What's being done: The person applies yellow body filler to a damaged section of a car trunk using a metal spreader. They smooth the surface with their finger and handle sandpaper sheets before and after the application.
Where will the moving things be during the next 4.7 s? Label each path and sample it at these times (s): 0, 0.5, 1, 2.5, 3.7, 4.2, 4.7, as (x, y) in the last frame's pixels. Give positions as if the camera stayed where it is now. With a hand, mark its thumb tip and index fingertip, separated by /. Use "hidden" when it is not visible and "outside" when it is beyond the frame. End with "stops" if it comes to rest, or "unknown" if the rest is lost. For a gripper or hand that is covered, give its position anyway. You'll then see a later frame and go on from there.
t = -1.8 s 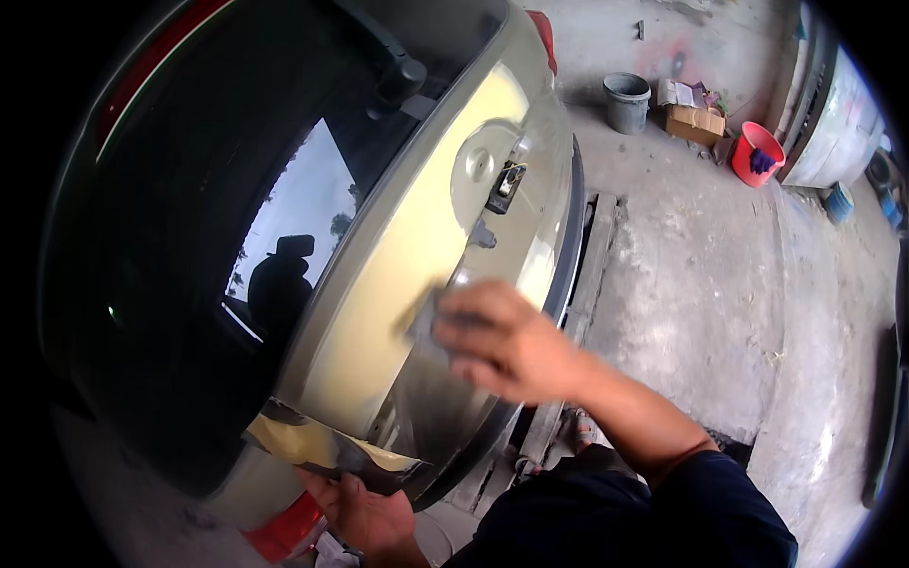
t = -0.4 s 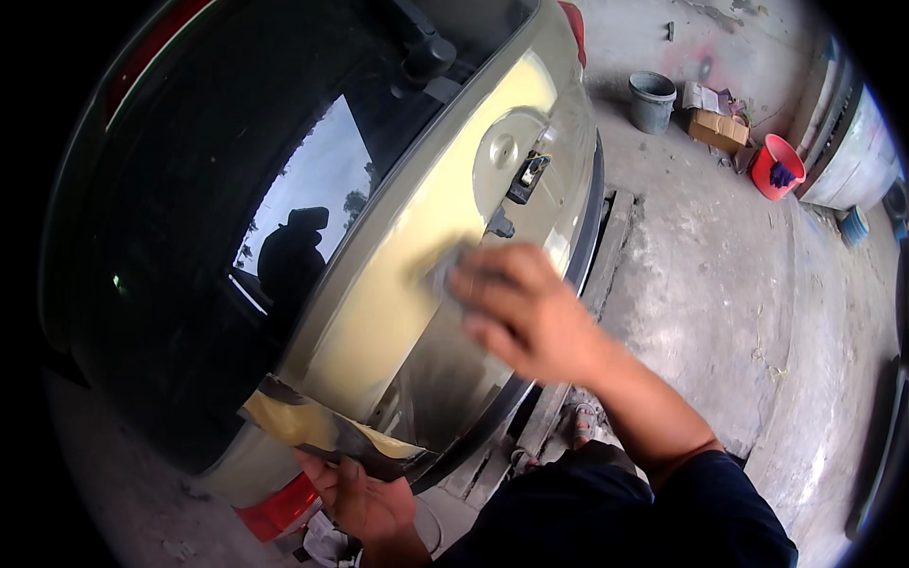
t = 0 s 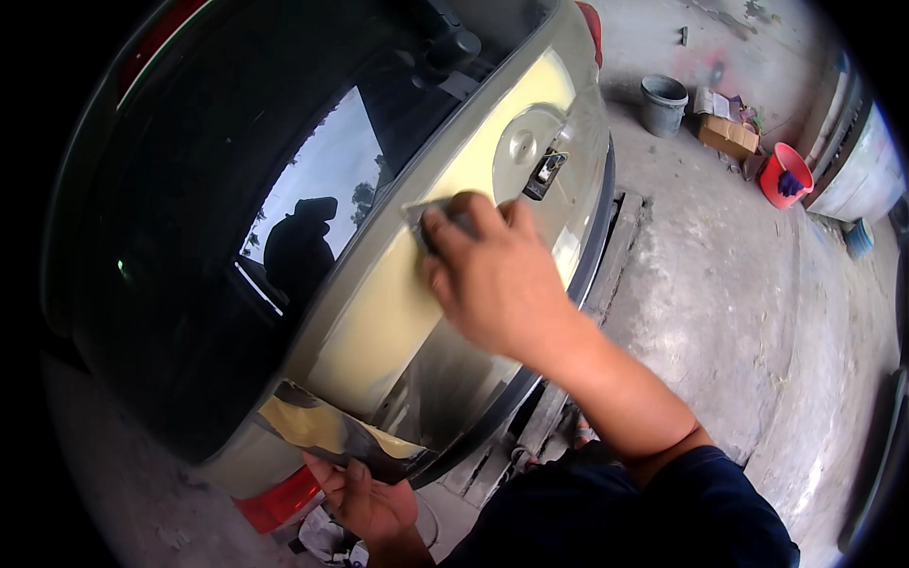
metal plate with yellow filler: (342, 435) (336, 437) (343, 437) (346, 436) (325, 468) (367, 466) (437, 498)
thin metal spreader: (433, 227) (472, 207) (408, 281) (429, 256) (407, 478) (497, 534) (591, 487)
left hand: (357, 473)/(311, 424) (349, 479)/(306, 434) (354, 473)/(312, 425) (359, 474)/(316, 426) (334, 499)/(296, 447) (366, 498)/(343, 432) (447, 534)/(404, 471)
right hand: (442, 263)/(438, 216) (485, 236)/(482, 192) (430, 326)/(413, 272) (440, 299)/(430, 252) (439, 512)/(397, 488) (515, 531)/(485, 507) (612, 488)/(597, 462)

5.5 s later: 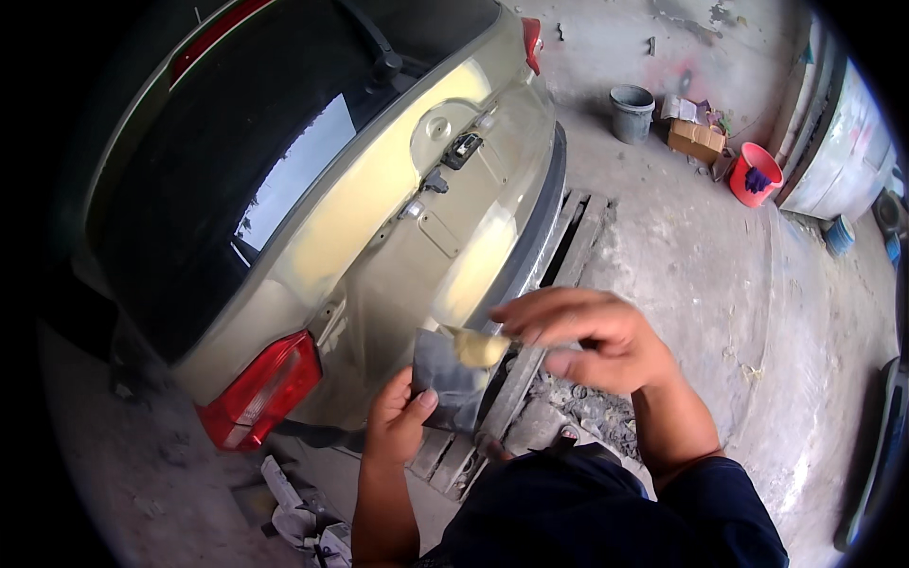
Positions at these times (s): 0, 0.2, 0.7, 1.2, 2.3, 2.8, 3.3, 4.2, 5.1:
metal plate with yellow filler: (450, 379) (455, 396) (450, 338) (459, 295) (480, 250) (457, 317) (448, 327) (448, 325) (450, 320)
thin metal spreader: (490, 341) (481, 355) (495, 277) (467, 244) (496, 226) (477, 301) (468, 309) stops
left hand: (432, 392)/(438, 360) (440, 393)/(449, 359) (435, 352)/(445, 316) (442, 303)/(456, 277) (468, 256)/(474, 238) (449, 320)/(455, 308) (443, 329)/(445, 317) stops
right hand: (550, 370)/(525, 345) (541, 378)/(494, 368) (516, 285)/(506, 254) (483, 258)/(474, 238) (547, 172)/(510, 168) (462, 135)/(446, 119) (427, 147)/(435, 123) (420, 179)/(417, 140) (422, 188)/(414, 142)

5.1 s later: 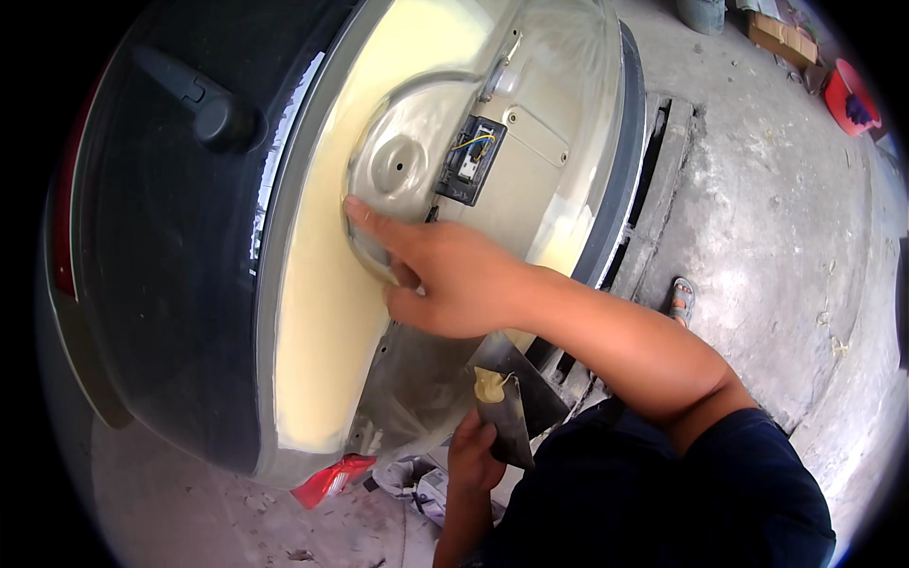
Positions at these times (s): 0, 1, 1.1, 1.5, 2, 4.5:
metal plate with yellow filler: (501, 415) (501, 389) (501, 389) (509, 396) (510, 407) (506, 406)
thin metal spreader: (523, 385) (499, 343) (501, 340) (517, 357) (524, 382) (537, 391)
left hand: (491, 429)/(496, 395) (489, 408)/(488, 371) (489, 408)/(489, 372) (499, 415)/(498, 381) (502, 423)/(501, 390) (498, 422)/(498, 391)
right hand: (406, 290)/(361, 197) (569, 362)/(518, 335) (570, 350)/(519, 316) (469, 312)/(428, 244) (401, 290)/(370, 212) (428, 315)/(385, 239)

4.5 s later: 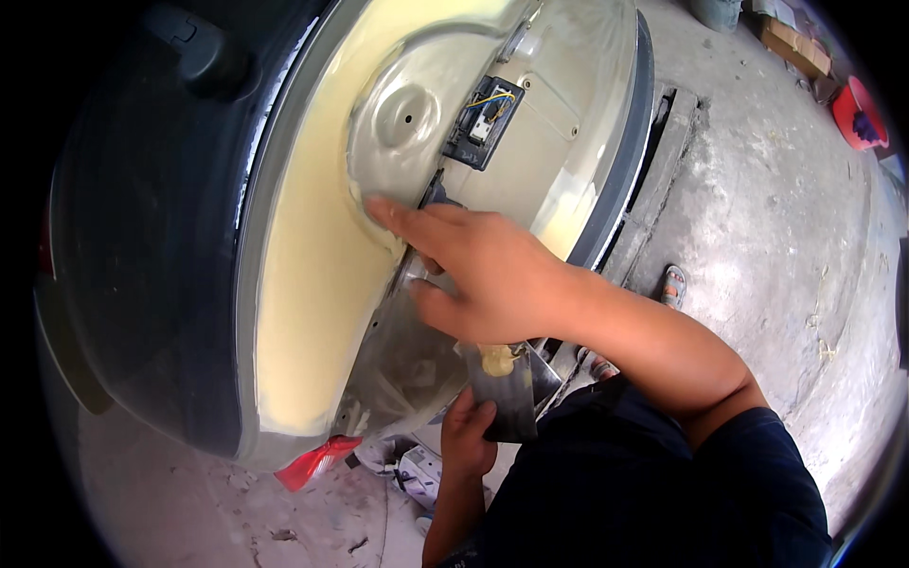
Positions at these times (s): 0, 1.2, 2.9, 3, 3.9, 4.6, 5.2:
thin metal spreader: (534, 373) (531, 368) (505, 335) (504, 336) (531, 373) (528, 378) (525, 365)
right hand: (429, 288)/(384, 201) (466, 293)/(387, 232) (538, 331)/(490, 282) (527, 326)/(478, 273) (461, 300)/(401, 244) (478, 325)/(423, 269) (590, 394)/(532, 391)

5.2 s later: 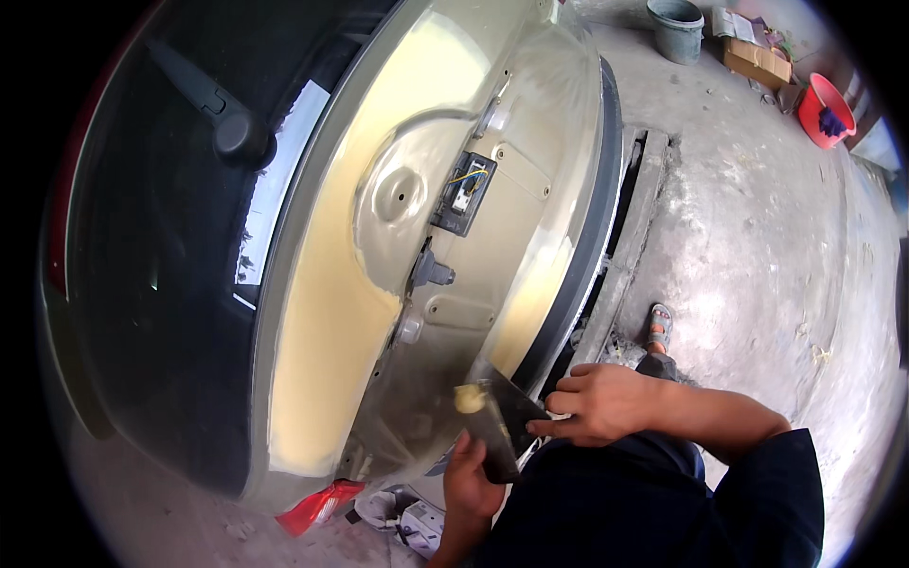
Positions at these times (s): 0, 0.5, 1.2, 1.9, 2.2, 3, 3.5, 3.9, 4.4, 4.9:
metal plate with yellow filler: (486, 429) (495, 435) (498, 433) (504, 431) (506, 429) (507, 430) (512, 434) (513, 438) (508, 436) (508, 431)
thin metal spreader: (514, 406) (519, 414) (523, 413) (528, 409) (530, 407) (537, 415) (545, 421) (547, 422) (538, 419) (531, 408)
left hand: (480, 443)/(478, 412) (487, 450)/(486, 416) (487, 445)/(487, 416) (493, 443)/(494, 415) (494, 441)/(495, 412) (497, 442)/(499, 414) (502, 446)/(505, 417) (503, 448)/(506, 420) (498, 446)/(498, 417) (497, 444)/(497, 416)
right hand: (576, 426)/(520, 425) (410, 234)/(423, 147) (384, 264)/(391, 170) (400, 254)/(407, 165) (383, 244)/(402, 159) (367, 309)/(370, 205) (395, 351)/(368, 251) (425, 366)/(383, 285) (442, 342)/(409, 252) (387, 243)/(412, 154)

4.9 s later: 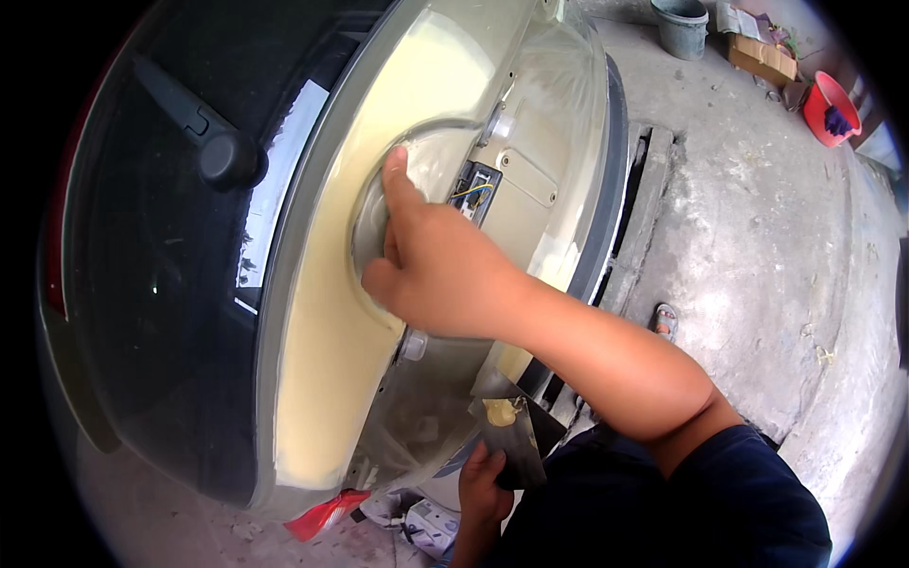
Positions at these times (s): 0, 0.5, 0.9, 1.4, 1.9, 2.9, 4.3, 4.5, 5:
metal plate with yellow filler: (513, 440) (515, 438) (498, 426) (504, 427) (513, 431) (513, 433) (521, 451) (521, 451) (513, 435)
thin metal spreader: (535, 417) (547, 423) (503, 383) (496, 374) (523, 395) (531, 407) hidden hidden (534, 415)
left hand: (502, 453)/(502, 425) (505, 452)/(507, 423) (489, 439)/(486, 410) (493, 443)/(492, 412) (505, 448)/(504, 420) stops
right hand: (386, 265)/(410, 168) (397, 348)/(370, 254) (563, 396)/(509, 376) (566, 414)/(519, 395) (495, 306)/(456, 239) (403, 247)/(420, 157) (425, 391)/(386, 309) (437, 396)/(401, 321) (403, 283)/(407, 184)

